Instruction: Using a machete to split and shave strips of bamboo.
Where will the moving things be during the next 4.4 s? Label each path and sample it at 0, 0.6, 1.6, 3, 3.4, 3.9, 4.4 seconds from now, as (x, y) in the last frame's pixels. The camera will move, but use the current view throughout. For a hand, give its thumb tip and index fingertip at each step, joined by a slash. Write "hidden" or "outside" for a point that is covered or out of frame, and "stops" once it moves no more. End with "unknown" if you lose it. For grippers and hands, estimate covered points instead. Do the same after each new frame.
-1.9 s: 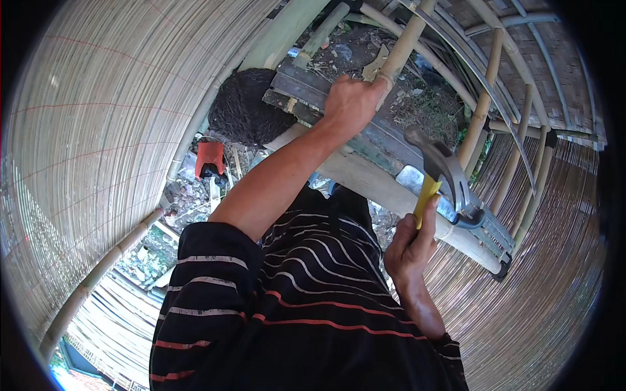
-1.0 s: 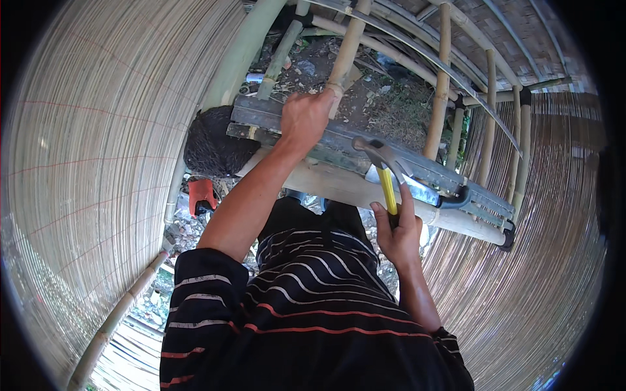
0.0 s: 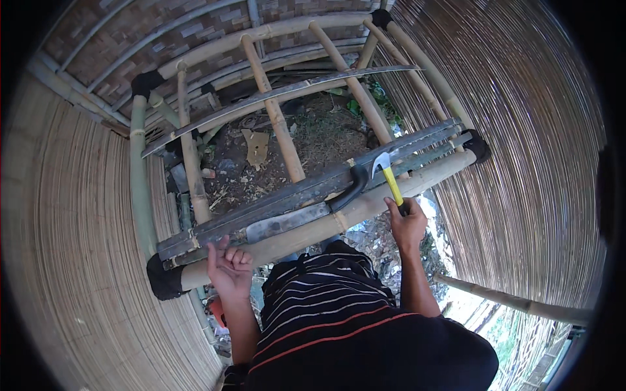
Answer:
claw hammer with yellow handle: (390, 179) (401, 160) hidden (195, 288) hidden hidden hidden
left hand: (206, 244)/(226, 236) (247, 301)/(252, 294) (242, 319)/(243, 319) (281, 342)/(284, 340) (249, 335)/(251, 333) (225, 253)/(207, 242) (223, 242)/(205, 238)
right hand: (389, 201)/(401, 204) (405, 167)/(418, 171) (339, 263)/(354, 260) (224, 299)/(226, 284) (298, 305)/(305, 297) (342, 141)/(343, 138) (326, 76)/(327, 70)

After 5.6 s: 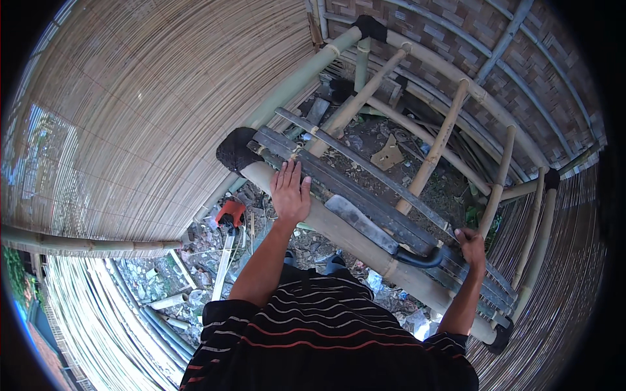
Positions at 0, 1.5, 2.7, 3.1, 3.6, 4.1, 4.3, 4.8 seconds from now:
machete with black handle: (377, 235) hidden (294, 289) (270, 292) (283, 285) (187, 275) (178, 279) (184, 244)
half-split green bamboo pole: (223, 266) (223, 266) (201, 281) (166, 303) (163, 316) (167, 294) (174, 276) (253, 237)
right hand: (459, 232)/(460, 233) (397, 251)/(413, 241) (312, 308)/(316, 303) (290, 305)/(301, 298) (284, 288)/(297, 281) (211, 299)/(221, 286) (205, 310)/(217, 299) (224, 290)/(240, 285)

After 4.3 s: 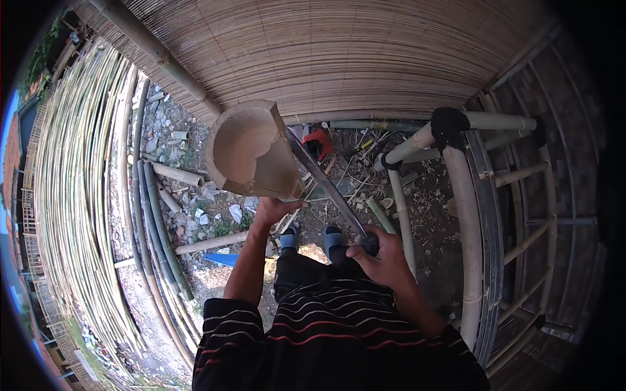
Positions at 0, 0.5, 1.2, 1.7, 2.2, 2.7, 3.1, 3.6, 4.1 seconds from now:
machete with black handle: (331, 191) (391, 163) (436, 239) (448, 204) (426, 97) (409, 113) (412, 111) (441, 117) (412, 152)
half-split green bamboo pole: (266, 168) (368, 193) (291, 105) (318, 150) (348, 161) (344, 163) (351, 168) (381, 165) (359, 175)
left hand: (305, 208)/(293, 184) (344, 216)/(340, 177) (312, 160)/(303, 134) (350, 184)/(332, 164) (365, 189)/(343, 165) (364, 192)/(344, 168) (360, 192)/(341, 169) (330, 179)/(324, 153) (505, 42)/outside
right hand: (345, 251)/(360, 244) (393, 243)/(399, 245) (406, 278)/(407, 284) (443, 271)/(429, 267) (455, 235)/(433, 226) (429, 245)/(427, 235) (426, 244)/(432, 245) (463, 227)/(458, 239) (442, 237)/(449, 253)

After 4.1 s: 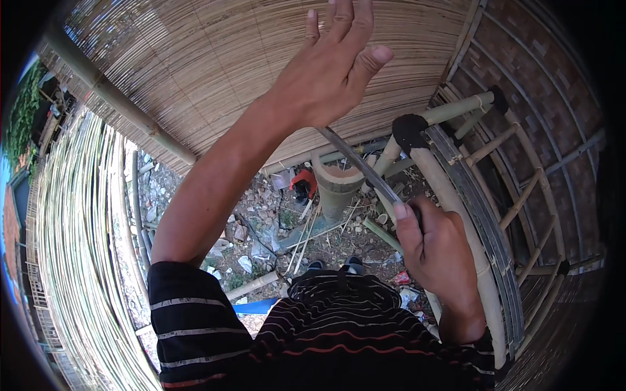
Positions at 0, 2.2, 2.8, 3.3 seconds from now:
machete with black handle: (357, 161) (335, 182) (334, 187) (318, 220)
half-split green bamboo pole: (336, 194) (327, 160) (336, 157) (310, 162)
narrow split green bamboo strip: hidden (339, 134) (352, 133) (325, 144)
left hand: (390, 64)/(368, 15) (319, 130)/(320, 107) (340, 114)/(317, 129) (279, 119)/(279, 130)
right hand: (395, 208)/(412, 222) (330, 221)/(345, 227) (340, 207)/(351, 205) (307, 234)/(311, 240)

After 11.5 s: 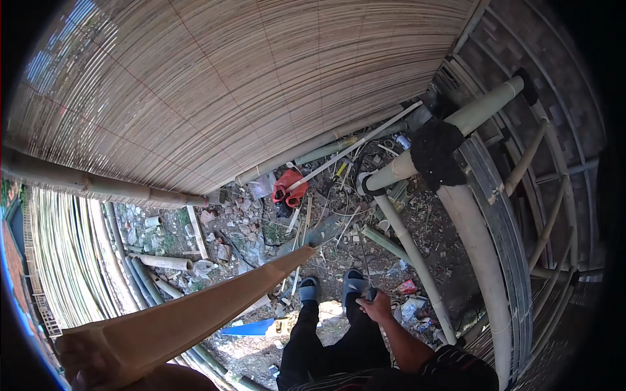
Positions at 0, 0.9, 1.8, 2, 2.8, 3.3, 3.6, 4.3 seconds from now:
machete with black handle: (367, 269) outside outside outside outside outside (236, 346) (267, 314)
half-split green bamboo pole: hidden (307, 310) (297, 318) (299, 316) (302, 371) outside (262, 367) outside
right hand: (359, 298)/(367, 296) outside outside outside outside outside (369, 344)/(387, 336) (291, 363)/(311, 337)

